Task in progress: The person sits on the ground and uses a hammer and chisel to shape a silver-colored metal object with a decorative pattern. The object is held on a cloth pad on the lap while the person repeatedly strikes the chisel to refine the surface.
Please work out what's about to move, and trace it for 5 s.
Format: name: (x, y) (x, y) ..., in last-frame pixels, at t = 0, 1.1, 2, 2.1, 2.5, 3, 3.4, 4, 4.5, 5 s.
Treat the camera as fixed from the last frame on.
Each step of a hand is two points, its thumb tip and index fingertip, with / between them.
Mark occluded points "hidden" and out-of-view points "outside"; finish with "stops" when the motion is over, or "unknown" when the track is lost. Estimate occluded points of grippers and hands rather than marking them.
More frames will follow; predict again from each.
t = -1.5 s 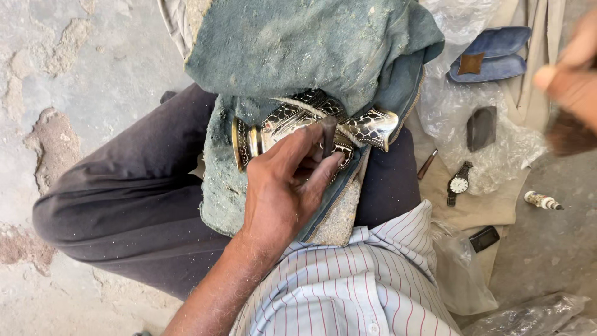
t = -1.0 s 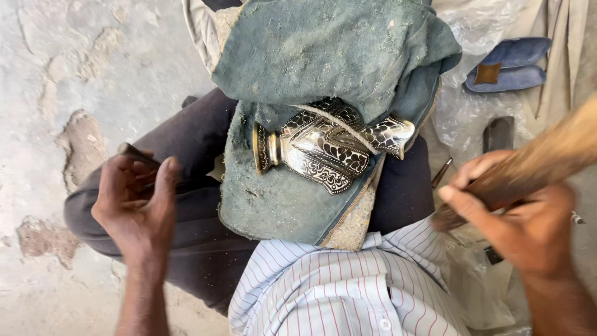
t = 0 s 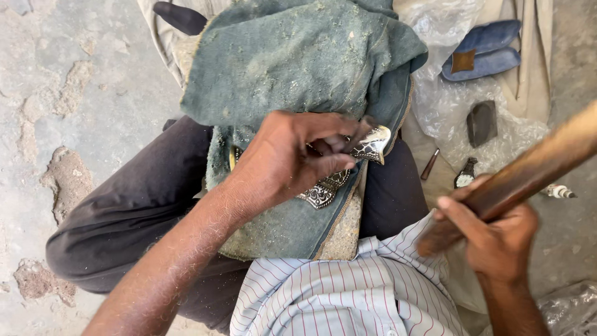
small steel chisel: (355, 139) (379, 150) (382, 159) (383, 160) (385, 165) (389, 170) (390, 174) (391, 178) (388, 158) (383, 157)
wooden mallet stick: (522, 175) (537, 154) (528, 156) (470, 169) (459, 187) (522, 195) (502, 207) (470, 207) (490, 179) (456, 167)
left hand: (351, 164)/(365, 125) (366, 174)/(382, 135) (369, 181)/(395, 147) (370, 182)/(398, 148) (367, 186)/(400, 152) (370, 188)/(407, 160) (369, 192)/(410, 168) (369, 195)/(406, 173) (371, 179)/(400, 148) (367, 179)/(391, 149)
right hand: (450, 203)/(464, 192) (482, 193)/(485, 165) (465, 198)/(474, 188) (467, 203)/(475, 195) (464, 213)/(472, 203) (452, 213)/(465, 204) (452, 220)/(468, 208) (460, 221)/(474, 213) (459, 212)/(471, 200) (465, 197)/(468, 182)

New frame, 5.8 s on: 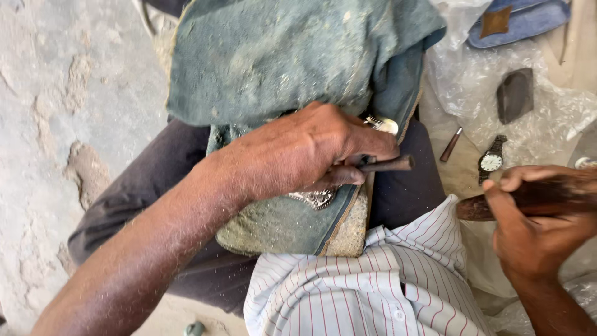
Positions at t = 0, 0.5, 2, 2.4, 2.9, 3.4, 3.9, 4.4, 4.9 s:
small steel chisel: (384, 165) (393, 182) (359, 136) (350, 135) (357, 137) (358, 144) (365, 142) (371, 144) (374, 148)
wooden mallet stick: (550, 198) (546, 193) (550, 126) (571, 98) (512, 88) (470, 134) (475, 131) (547, 99) (573, 118)
left hand: (359, 184)/(397, 155) (369, 193)/(416, 178) (363, 159)/(369, 123) (356, 159)/(341, 136) (361, 164)/(359, 122) (361, 168)/(361, 129) (365, 171)/(369, 131) (365, 173)/(374, 131) (365, 172)/(378, 133)
right hand: (488, 184)/(496, 174) (475, 179)/(486, 178) (487, 165)/(511, 148) (499, 162)/(521, 135) (503, 160)/(507, 106) (501, 170)/(484, 126) (504, 167)/(501, 134) (504, 175)/(526, 120) (504, 188)/(514, 160)

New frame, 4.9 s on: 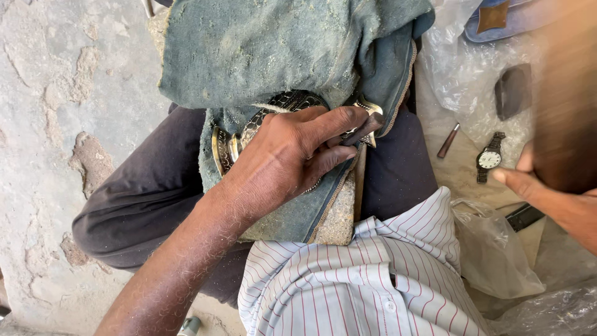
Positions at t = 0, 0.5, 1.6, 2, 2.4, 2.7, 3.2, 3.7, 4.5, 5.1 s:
small steel chisel: (362, 131) (344, 105) (368, 121) (373, 124) (377, 130) (379, 132) (381, 136) (382, 139) (384, 129) (374, 113)
wooden mallet stick: (569, 107) (566, 183) (552, 87) (547, 115) (549, 138) (547, 133) (460, 157) (487, 152) (464, 151) (519, 130)
left hand: (353, 155)/(366, 116) (349, 136)/(341, 109) (363, 144)/(377, 105) (364, 150)/(381, 112) (363, 156)/(387, 119) (366, 156)/(389, 118) (361, 158)/(394, 119) (365, 163)/(397, 126) (366, 155)/(393, 114) (367, 135)/(391, 107)
right hand: (499, 179)/(510, 152) (517, 148)/(526, 136) (485, 142)/(496, 116) (487, 168)/(500, 149) (482, 184)/(496, 160) (473, 184)/(490, 161) (474, 195)/(489, 175) (474, 191)/(490, 171) (468, 196)/(480, 170) (474, 186)/(490, 162)

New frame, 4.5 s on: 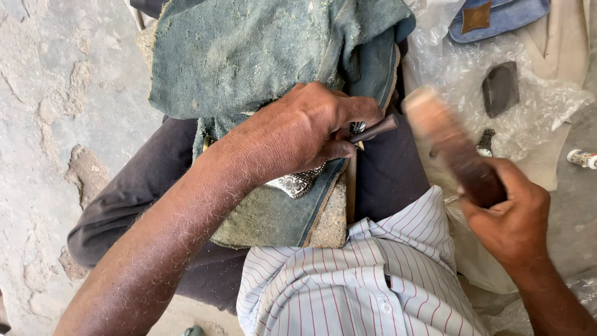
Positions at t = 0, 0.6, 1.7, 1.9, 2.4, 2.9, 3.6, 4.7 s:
small steel chisel: (372, 132) (360, 116) (333, 130) (202, 131) (209, 164) (217, 156) (222, 203) (221, 193)
wooden mallet stick: (454, 149) (506, 126) (457, 92) (460, 125) hidden hidden hidden hidden
patterned silver metal vase: (285, 147) (285, 147) (285, 147) (285, 147) (285, 147) (279, 137) (276, 170) (290, 162)
left hand: (356, 157)/(381, 116) (355, 138)/(376, 110) (337, 152)/(335, 127) (229, 145)/(213, 139) (225, 154)/(212, 153) (230, 146)/(218, 160) (228, 192)/(223, 200) (238, 186)/(234, 202)
right hand: (460, 194)/(470, 167) (466, 183)/(479, 159) (518, 143)/(516, 118) (453, 169)/(455, 147) (427, 123)/(428, 106) (369, 111)/(365, 100) (384, 149)/(379, 136) (414, 109)/(413, 82)

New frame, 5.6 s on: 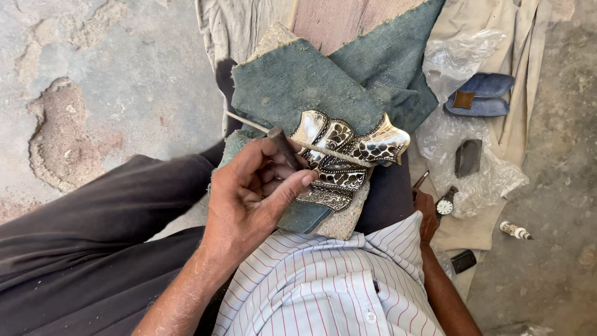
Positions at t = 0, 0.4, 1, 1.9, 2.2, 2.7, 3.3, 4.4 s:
small steel chisel: (286, 152) (285, 152) (313, 125) (346, 126) (347, 131) (344, 128) (343, 123) (336, 122)
wooden mallet stick: hidden hidden (514, 176) (497, 127) (478, 145) (483, 136) (501, 118) (496, 104)
left hand: (303, 177)/(295, 161) (305, 157)/(295, 145) (315, 154)/(315, 119) (338, 154)/(355, 111) (335, 160)/(353, 115) (335, 154)/(352, 108) (334, 152)/(349, 109) (330, 150)/(343, 101)
right hand: (401, 197)/(403, 190) (403, 195)/(408, 188) (453, 209)/(476, 195) (516, 178)/(502, 156) (506, 174)/(496, 147) (505, 169)/(513, 160) (509, 165)/(513, 153) (507, 159)/(515, 142)

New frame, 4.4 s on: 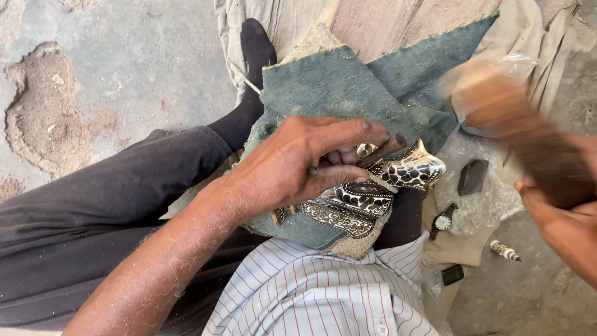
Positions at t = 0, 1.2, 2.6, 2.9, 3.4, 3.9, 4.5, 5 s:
small steel chisel: (380, 152) (370, 151) (385, 156) (384, 153) (376, 140) (403, 162) (399, 159) (395, 155)
wooden mallet stick: (522, 135) (521, 133) (559, 198) (564, 204) (549, 186) (577, 209) (568, 175) (530, 175)
left hand: (368, 180)/(391, 132) (365, 175)/(380, 134) (370, 184)/(388, 145) (368, 183)/(385, 146) (366, 173)/(379, 132) (378, 183)/(416, 147) (382, 187)/(416, 146) (376, 182)/(407, 140)
right hand: (526, 193)/(534, 176) (535, 201)/(544, 172) (504, 199)/(500, 200) (529, 180)/(541, 160) (534, 190)/(562, 156) (516, 223)/(532, 202) (505, 218)/(524, 190) (501, 212)/(522, 182)

